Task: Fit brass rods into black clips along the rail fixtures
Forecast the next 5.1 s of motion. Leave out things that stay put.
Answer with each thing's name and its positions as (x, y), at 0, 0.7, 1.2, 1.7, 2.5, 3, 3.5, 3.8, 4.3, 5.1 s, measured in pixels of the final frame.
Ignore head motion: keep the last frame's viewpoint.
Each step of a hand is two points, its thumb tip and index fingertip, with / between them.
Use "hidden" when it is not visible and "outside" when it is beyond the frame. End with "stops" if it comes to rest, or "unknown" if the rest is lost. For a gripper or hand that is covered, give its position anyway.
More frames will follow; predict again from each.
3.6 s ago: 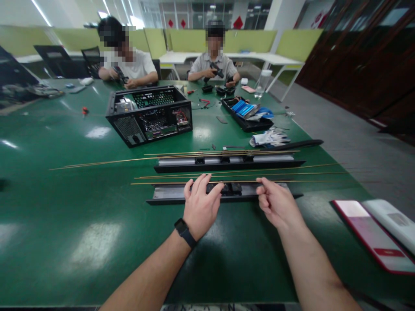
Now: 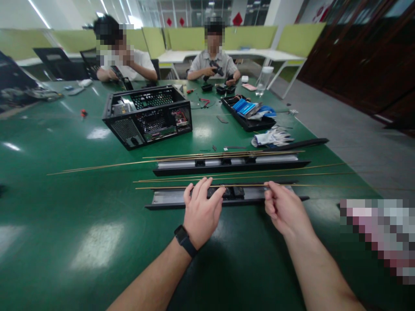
long thin brass rod: (258, 186) (262, 185) (263, 186) (267, 185) (267, 186) (275, 186) stops

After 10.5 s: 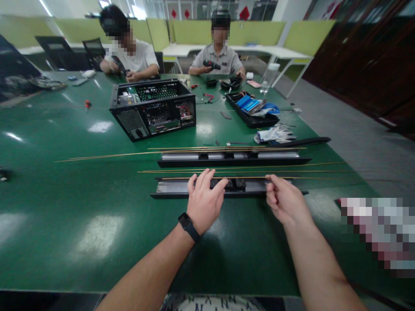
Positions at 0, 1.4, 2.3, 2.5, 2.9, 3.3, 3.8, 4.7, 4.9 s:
long thin brass rod: (279, 178) (290, 178) (298, 177) (298, 179) (297, 179) (300, 178) stops
right hand: (270, 174)/(268, 177) (270, 175)/(268, 176) (277, 174)/(276, 179) (276, 175)/(275, 179) (275, 175)/(272, 175) (276, 176)/(275, 177) (278, 175)/(277, 178) (274, 174)/(273, 175) (276, 175)/(276, 177)

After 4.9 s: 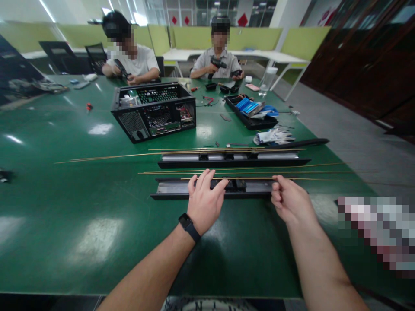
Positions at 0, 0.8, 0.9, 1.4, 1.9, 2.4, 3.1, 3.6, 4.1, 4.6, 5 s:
long thin brass rod: (301, 179) (306, 178) (306, 179) (308, 179) (314, 178) (315, 176) (312, 175) (310, 178) (305, 178) stops

